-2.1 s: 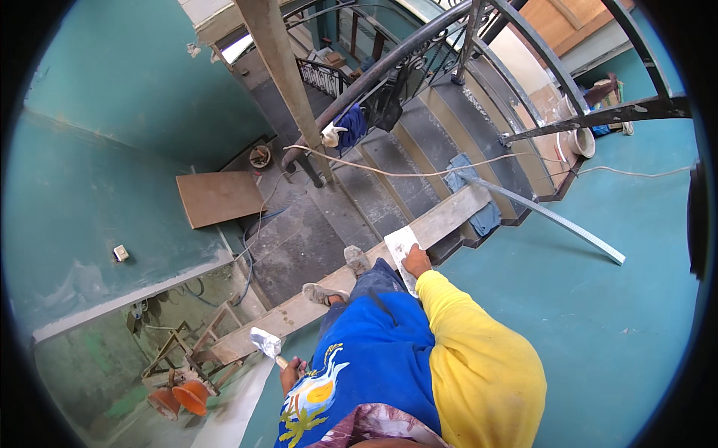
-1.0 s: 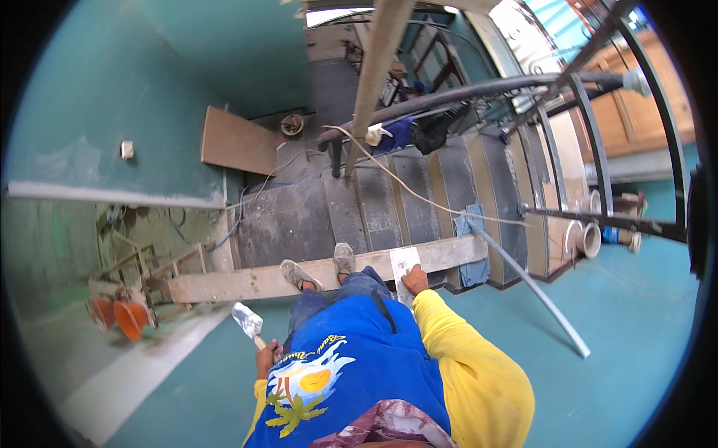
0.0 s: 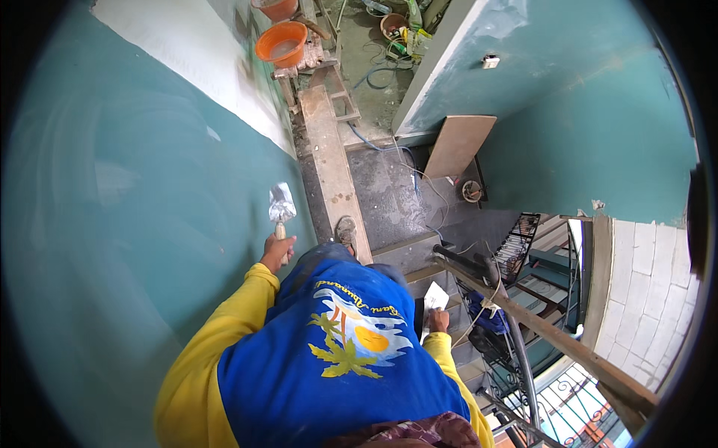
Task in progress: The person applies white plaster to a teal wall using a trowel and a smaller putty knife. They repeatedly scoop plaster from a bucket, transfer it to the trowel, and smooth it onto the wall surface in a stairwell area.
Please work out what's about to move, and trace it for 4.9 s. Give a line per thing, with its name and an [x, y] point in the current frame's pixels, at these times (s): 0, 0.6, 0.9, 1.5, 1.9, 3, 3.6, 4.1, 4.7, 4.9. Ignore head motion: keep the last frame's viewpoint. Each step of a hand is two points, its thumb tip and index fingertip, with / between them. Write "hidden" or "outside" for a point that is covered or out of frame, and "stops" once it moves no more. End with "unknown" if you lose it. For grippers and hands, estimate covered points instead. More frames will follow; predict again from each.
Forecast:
rectangular steel plastering trowel: [433, 307] [428, 253] [422, 236] [428, 211] [425, 169] [411, 126] [367, 55] [318, 3] outside outside
small wooden-handled putty knife: [282, 214] [262, 115] [257, 56] outside outside outside outside [244, 1] [161, 69] [159, 106]
left hand: [295, 238]/[287, 237] [273, 132]/[268, 142] [260, 67]/[260, 76] [265, 1]/[263, 7] [277, 2]/[274, 6] [268, 3]/[265, 7] outside/[256, 2] [242, 25]/[241, 21] [167, 113]/[148, 94] [172, 178]/[149, 162]
right hand: [429, 308]/[431, 314] [427, 259]/[432, 263] [418, 243]/[427, 247] [427, 212]/[435, 222] [422, 167]/[435, 175] [415, 121]/[420, 128] [374, 52]/[369, 61] [323, 17]/outside [278, 4]/outside [248, 15]/outside

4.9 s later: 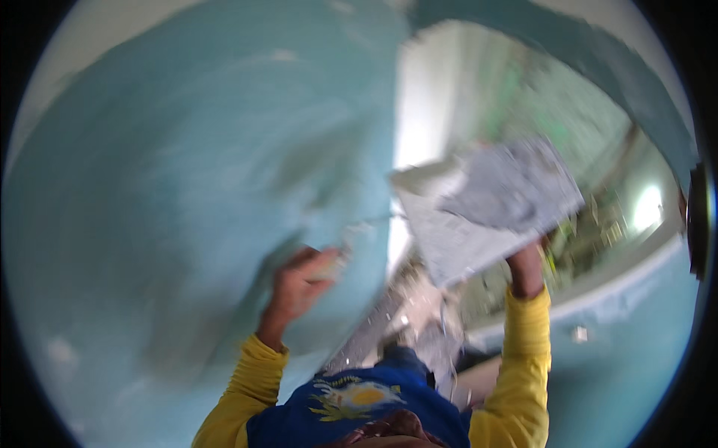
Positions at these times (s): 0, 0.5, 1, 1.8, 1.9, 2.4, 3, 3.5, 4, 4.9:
rectangular steel plastering trowel: [489, 206] [457, 123] hidden hidden hidden hidden hidden hidden hidden hidden
small wooden-handled putty knife: [376, 222] [396, 312] [347, 360] [276, 432] [268, 437] [273, 434] [257, 447] outside [250, 444] [251, 444]
left hand: [333, 278]/[331, 250] [386, 346]/[382, 330] [345, 388]/[337, 374] outside/[275, 443] outside outside/[269, 443] outside outside outside outside
right hand: [485, 231]/[497, 201] [455, 192]/[483, 132] unknown

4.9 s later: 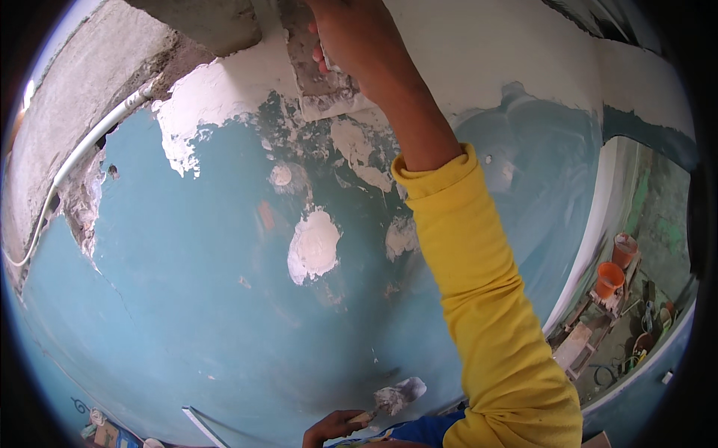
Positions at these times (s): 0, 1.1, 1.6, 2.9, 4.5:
rectangular steel plastering trowel: [323, 50] [325, 45] [429, 33] [461, 52] [492, 47]
small wooden-handled putty knife: [388, 401] [387, 404] [389, 398] [394, 403] [414, 411]
left hand: [366, 421]/[367, 415] [366, 425]/[366, 418] [367, 420]/[366, 414] [373, 424]/[372, 419] [387, 428]/[392, 420]
right hand: outside/[328, 19] outside/[318, 20] outside/[430, 12] [469, 28]/[470, 39] [488, 43]/[506, 40]

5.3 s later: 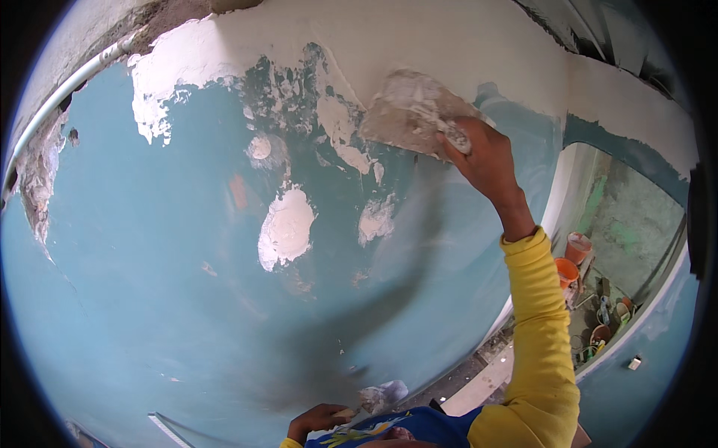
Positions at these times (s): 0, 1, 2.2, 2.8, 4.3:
rectangular steel plastering trowel: [421, 116] [413, 88] [451, 77] [449, 147] [478, 22]
small wooden-handled putty knife: [372, 402] [373, 397] [383, 394] [375, 399] [381, 390]
right hand: [445, 134]/[459, 116] [436, 94]/[456, 83] [457, 72]/[479, 67] [465, 166]/[479, 157] [473, 12]/[493, 11]

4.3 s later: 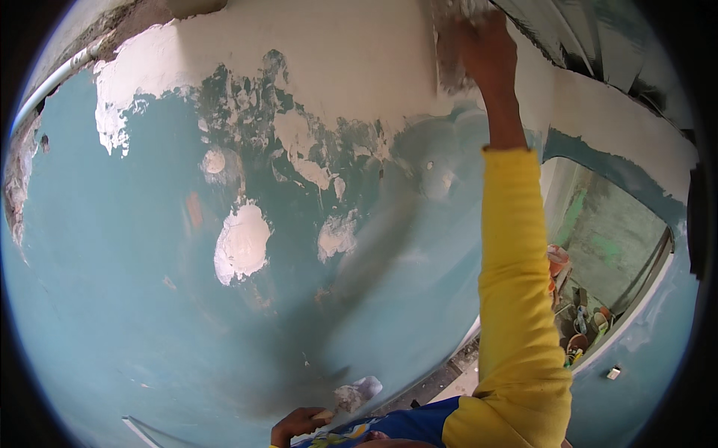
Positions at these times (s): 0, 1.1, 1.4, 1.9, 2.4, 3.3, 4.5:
rectangular steel plastering trowel: [460, 31] [377, 61] [455, 44] [417, 109] [430, 146] [463, 71] [427, 30]
left hand: [329, 420]/[328, 413] [315, 423]/[316, 415] [319, 421]/[318, 415] [321, 419]/[319, 415] [330, 421]/[327, 416] [335, 415]/[336, 408] [338, 416]/[340, 409]
right hand: [456, 21]/[478, 20] [404, 85]/[422, 78] [458, 21]/[475, 14] [431, 116]/[448, 115] [442, 163]/[452, 158] [458, 51]/[473, 53] outside/[435, 0]

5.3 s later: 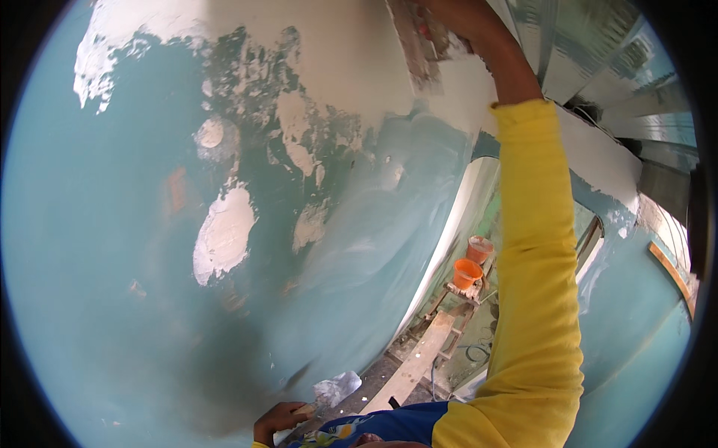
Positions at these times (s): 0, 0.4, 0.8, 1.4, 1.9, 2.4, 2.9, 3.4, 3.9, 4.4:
rectangular steel plastering trowel: [420, 31] [424, 109] [421, 31] [428, 150] [411, 27] [432, 54] [416, 75] [423, 48] [409, 84] [422, 19]
right hand: outside/[417, 9] [424, 83]/[436, 88] outside [430, 140]/[438, 134] [421, 34]/[429, 24] [437, 42]/[443, 45] [415, 50]/[424, 58] [430, 19]/[435, 28] [418, 53]/[425, 64] outside

